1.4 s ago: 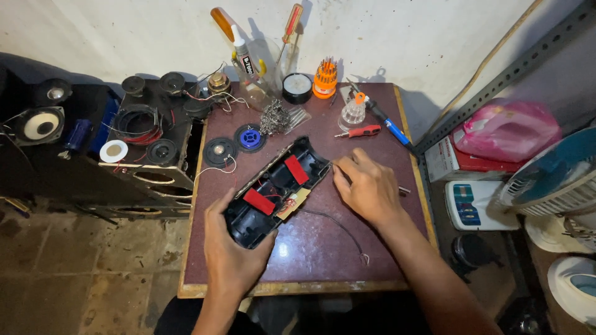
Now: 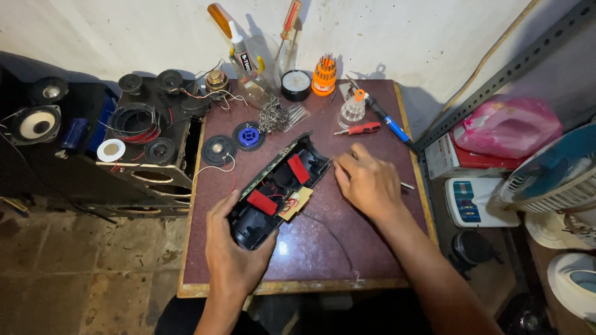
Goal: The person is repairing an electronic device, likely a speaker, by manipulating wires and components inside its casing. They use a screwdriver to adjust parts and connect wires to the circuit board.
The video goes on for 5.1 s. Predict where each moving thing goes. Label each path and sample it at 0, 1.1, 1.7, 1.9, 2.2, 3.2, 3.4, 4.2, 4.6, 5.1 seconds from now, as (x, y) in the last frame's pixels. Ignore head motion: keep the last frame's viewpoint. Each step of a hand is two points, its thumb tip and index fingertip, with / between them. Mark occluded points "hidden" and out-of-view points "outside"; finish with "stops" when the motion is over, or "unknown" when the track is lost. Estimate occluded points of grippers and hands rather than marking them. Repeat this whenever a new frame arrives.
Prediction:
black plastic speaker casing with circuit board: (277, 191) (268, 193) (278, 177) (280, 181) (292, 178) (307, 190) (309, 193) stops
small metal screwdriver shaft: (407, 186) (407, 186) (407, 186) (357, 168) (360, 149) hidden hidden hidden hidden hidden
left hand: (274, 229)/(234, 192) (282, 250)/(184, 173) (329, 209)/(283, 131) (332, 213)/(289, 134) (337, 213)/(301, 132) (334, 214)/(302, 152) (337, 212)/(304, 152) (336, 204)/(306, 153) (335, 199)/(313, 153) (337, 199)/(315, 150)
right hand: (336, 165)/(338, 162) (341, 160)/(327, 149) (344, 163)/(347, 149) (356, 173)/(357, 162) (367, 159)/(364, 151) (325, 170)/(316, 171) (325, 170)/(318, 171) (328, 169)/(320, 167) stops

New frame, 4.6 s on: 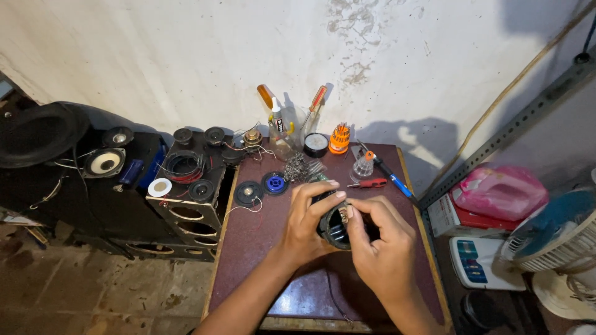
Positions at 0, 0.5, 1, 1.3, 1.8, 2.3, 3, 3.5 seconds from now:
left hand: (356, 233)/(341, 195) (357, 232)/(342, 192) (355, 229)/(342, 193) (355, 227)/(346, 194) (359, 223)/(344, 189) (357, 219)/(341, 190) stops

